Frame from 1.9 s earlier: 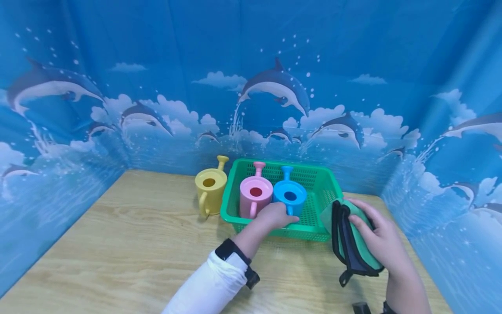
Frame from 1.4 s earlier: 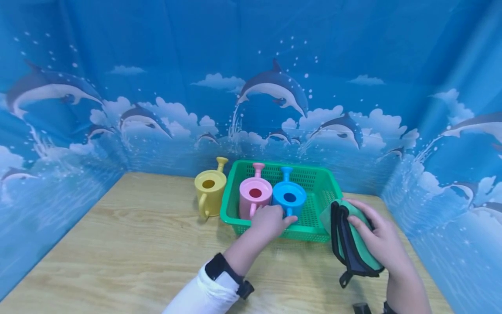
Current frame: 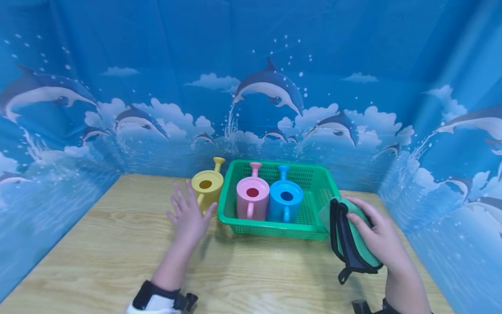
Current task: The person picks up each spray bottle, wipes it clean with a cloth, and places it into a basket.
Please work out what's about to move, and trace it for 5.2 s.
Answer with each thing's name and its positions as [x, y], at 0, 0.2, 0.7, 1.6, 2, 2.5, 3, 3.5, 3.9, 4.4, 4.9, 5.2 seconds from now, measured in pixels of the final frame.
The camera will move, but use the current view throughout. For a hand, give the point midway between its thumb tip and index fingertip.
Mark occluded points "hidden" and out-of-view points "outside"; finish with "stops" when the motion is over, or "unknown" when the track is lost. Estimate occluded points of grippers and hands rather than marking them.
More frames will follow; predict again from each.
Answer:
yellow watering can: [208, 192] [208, 192] [208, 192] [208, 191] [208, 191] [207, 194] [205, 196] [198, 200] [199, 195] [198, 186] [217, 192] [237, 203]
left hand: [199, 191] [193, 192] [193, 194] [198, 200] [200, 205] [197, 207] [194, 201] [184, 198] [181, 197] [176, 195] [188, 198] [206, 205]

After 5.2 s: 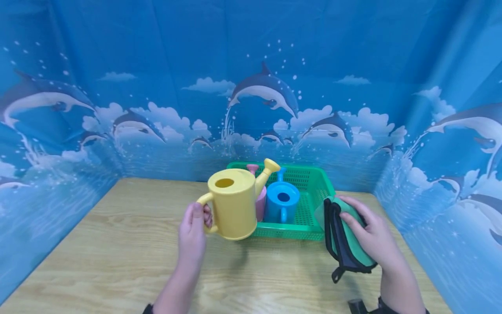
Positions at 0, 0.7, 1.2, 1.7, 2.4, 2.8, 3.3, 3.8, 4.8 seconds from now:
yellow watering can: [233, 203] [261, 223] [275, 220] [280, 223] [276, 212] [274, 209] [262, 201] [268, 208] [261, 202]
green cloth with black trim: [346, 235] [344, 233] [342, 231] [322, 222] [303, 224] [300, 228] [290, 237] [294, 233] [287, 237]
left hand: [203, 206] [230, 216] [248, 212] [256, 215] [263, 221] [263, 220] [248, 211] [257, 216] [243, 212]
right hand: [338, 203] [340, 202] [340, 202] [319, 217] [286, 223] [281, 226] [268, 238] [278, 225] [270, 236]

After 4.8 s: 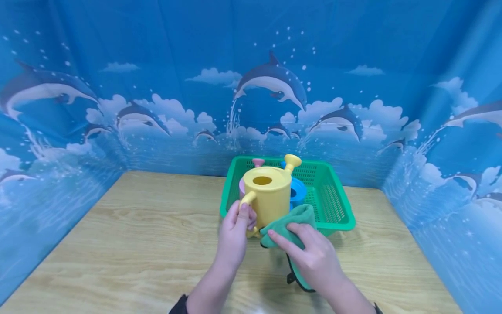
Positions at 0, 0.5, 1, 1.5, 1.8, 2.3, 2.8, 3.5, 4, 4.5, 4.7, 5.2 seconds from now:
yellow watering can: [268, 199] [283, 214] [270, 202] [276, 206] [284, 217] [270, 204] [274, 211] [270, 207] [261, 202] [282, 219] [283, 220] [268, 210]
green cloth with black trim: [295, 235] [318, 227] [304, 233] [309, 232] [321, 229] [306, 232] [312, 232] [310, 239] [305, 242] [323, 242] [324, 241] [312, 247]
left hand: [250, 209] [263, 216] [248, 212] [253, 218] [258, 222] [241, 210] [242, 212] [235, 211] [225, 208] [248, 221] [249, 223] [231, 213]
right hand: [277, 235] [303, 223] [286, 234] [293, 233] [308, 225] [290, 235] [298, 231] [298, 224] [289, 230] [316, 213] [318, 210] [301, 217]

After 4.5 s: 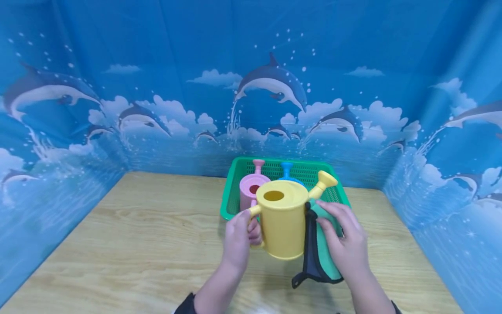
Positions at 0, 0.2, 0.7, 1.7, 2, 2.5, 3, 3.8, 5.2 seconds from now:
yellow watering can: [282, 219] [283, 220] [268, 209] [285, 222] [281, 218] [271, 212] [283, 221] [273, 212] [285, 222]
green cloth with black trim: [322, 242] [323, 241] [312, 247] [336, 232] [327, 236] [318, 246] [332, 232] [315, 238] [335, 228]
left hand: [248, 220] [249, 222] [231, 213] [243, 220] [242, 219] [231, 213] [239, 220] [229, 216] [240, 218]
right hand: [316, 212] [317, 210] [301, 216] [336, 202] [322, 207] [309, 217] [334, 200] [314, 211] [341, 199]

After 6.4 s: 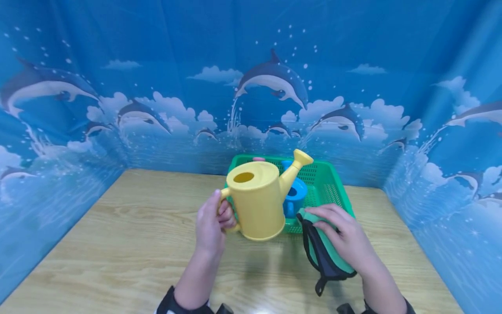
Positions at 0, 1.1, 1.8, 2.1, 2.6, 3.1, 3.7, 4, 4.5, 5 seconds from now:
yellow watering can: [257, 200] [263, 204] [259, 201] [261, 203] [265, 204] [263, 203] [266, 207] [268, 208] [266, 208] [275, 217]
green cloth with black trim: [324, 245] [339, 233] [340, 232] [340, 232] [339, 233] [339, 233] [336, 232] [326, 215] [320, 209] [302, 195]
left hand: [217, 203] [242, 213] [252, 221] [258, 228] [264, 237] [267, 234] [269, 238] [273, 241] [277, 240] [284, 245]
right hand: [309, 219] [331, 205] [334, 205] [333, 204] [333, 205] [332, 205] [326, 209] [312, 206] [298, 214] [275, 202]

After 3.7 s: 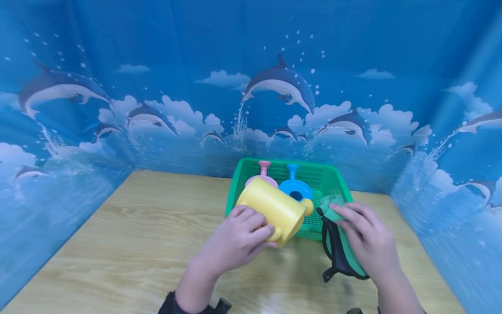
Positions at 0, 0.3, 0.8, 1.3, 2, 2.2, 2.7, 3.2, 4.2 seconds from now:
yellow watering can: [271, 210] [273, 212] [272, 212] [280, 221] [272, 210] [274, 212] [283, 221] stops
green cloth with black trim: [342, 237] [332, 220] [326, 214] [308, 199] [317, 203] [321, 205] [298, 194] [295, 194] [309, 204]
left hand: [274, 242] [278, 244] [282, 244] [289, 249] [283, 244] [285, 246] [286, 253] [283, 249] [286, 255]
right hand: [332, 213] [318, 211] [304, 218] [281, 206] [292, 220] [295, 221] [277, 191] [277, 190] [290, 190]

